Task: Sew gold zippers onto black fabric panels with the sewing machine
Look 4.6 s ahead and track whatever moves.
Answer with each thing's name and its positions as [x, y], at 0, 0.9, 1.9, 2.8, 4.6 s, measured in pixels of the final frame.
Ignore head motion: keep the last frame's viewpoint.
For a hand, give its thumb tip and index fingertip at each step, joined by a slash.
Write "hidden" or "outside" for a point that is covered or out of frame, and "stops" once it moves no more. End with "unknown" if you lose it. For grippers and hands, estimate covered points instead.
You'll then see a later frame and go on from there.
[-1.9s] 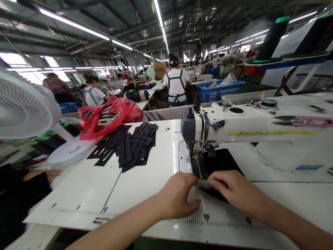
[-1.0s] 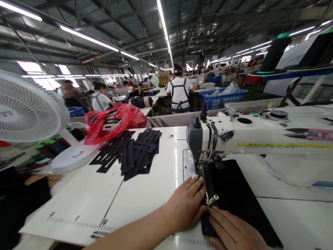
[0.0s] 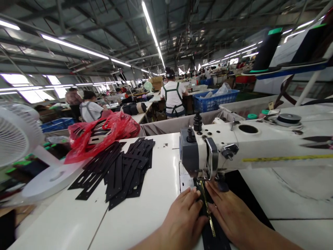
black fabric panel with gold zipper: [230, 205] [221, 194] [221, 193] [226, 191] [221, 183]
left hand: [207, 216]/[209, 204] [198, 193]/[202, 188] [203, 210]/[204, 195] [204, 203]/[203, 204] [200, 189]/[200, 193]
right hand: [211, 203]/[204, 185] [206, 183]/[201, 178] [209, 184]/[210, 183] [217, 211]/[205, 200] unknown

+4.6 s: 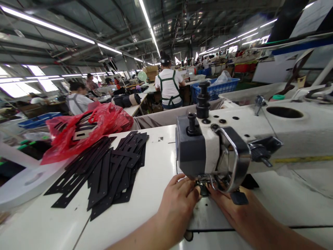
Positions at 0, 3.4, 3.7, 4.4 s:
black fabric panel with gold zipper: [229, 184] [262, 223] [260, 232] [257, 235]
left hand: [203, 192]/[202, 196] outside/[274, 249] [200, 202]/[203, 195] [202, 199]/[204, 196]

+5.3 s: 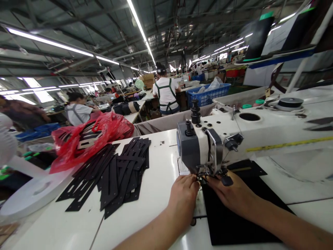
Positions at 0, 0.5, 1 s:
black fabric panel with gold zipper: [243, 205] [244, 200] [251, 203]
left hand: [198, 184]/[201, 187] [198, 185]/[201, 188] [195, 203]/[199, 192]
right hand: [212, 181]/[205, 182] [212, 181]/[202, 180] [215, 201]/[208, 180]

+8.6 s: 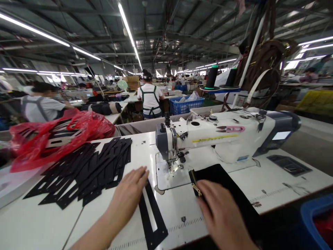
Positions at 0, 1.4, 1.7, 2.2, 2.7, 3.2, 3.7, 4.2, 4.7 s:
black fabric panel with gold zipper: [221, 194] [206, 195] hidden hidden hidden hidden hidden hidden hidden
black slotted zipper facing strip: [150, 212] [146, 205] [146, 205] [146, 205] [147, 207] [151, 210] [175, 200] [174, 187] [178, 191]
black fabric panel with gold zipper: hidden hidden [200, 191] [198, 192] [198, 191] [196, 189] [196, 193] [194, 185] [194, 190]
left hand: [142, 180]/[149, 171] [179, 195]/[181, 196] [184, 223]/[179, 180] [186, 221]/[179, 175] outside/[164, 210] [147, 215]/[154, 197] [172, 190]/[176, 183] [170, 190]/[172, 186] [169, 192]/[172, 187]
right hand: [198, 198]/[198, 183] [214, 175]/[215, 165] [197, 168]/[198, 161] [188, 177]/[183, 166] [183, 187]/[176, 174] [183, 189]/[176, 176] [183, 192]/[173, 179] [184, 195]/[169, 176] [179, 195]/[171, 176]

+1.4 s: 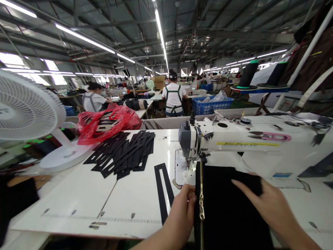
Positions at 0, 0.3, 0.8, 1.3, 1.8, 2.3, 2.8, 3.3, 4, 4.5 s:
black slotted zipper facing strip: [165, 193] [165, 193] [165, 193] [166, 196] [169, 201] [193, 199] [193, 186] [196, 191] [192, 186] [193, 184]
black fabric panel with gold zipper: hidden [221, 199] [218, 199] [218, 198] [216, 195] [215, 200] [213, 191] [213, 196] [212, 189] [213, 186]
left hand: [197, 195]/[199, 197] [200, 225]/[198, 181] [202, 223]/[198, 176] [171, 243]/[180, 205] [165, 204]/[172, 190] [190, 189]/[195, 183] [187, 188]/[190, 185] [186, 189]/[189, 186] [189, 187]/[193, 181] [191, 181]/[193, 178]
right hand: [240, 185]/[242, 176] [218, 174]/[221, 167] [208, 181]/[203, 168] [201, 190]/[195, 174] [200, 191]/[195, 176] [201, 195]/[191, 178] [202, 197]/[188, 175] [196, 196]/[190, 175] [200, 196]/[190, 179] [200, 191]/[190, 175]

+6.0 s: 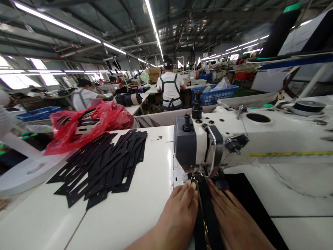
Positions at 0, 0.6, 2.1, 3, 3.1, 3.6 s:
black slotted zipper facing strip: [204, 215] [204, 220] [202, 198] [205, 197] [204, 198] [201, 195]
black fabric panel with gold zipper: [235, 212] [233, 215] [228, 193] [229, 195] [229, 195] [232, 197]
left hand: [198, 201]/[203, 192] [198, 194]/[202, 188] [193, 200]/[200, 190] [198, 200]/[204, 195] [196, 201]/[204, 195] [200, 218]/[203, 212]
right hand: [215, 217]/[198, 189] [214, 205]/[198, 183] [208, 197]/[198, 186] [207, 171]/[206, 180] [207, 171]/[206, 178] [225, 226]/[203, 212]

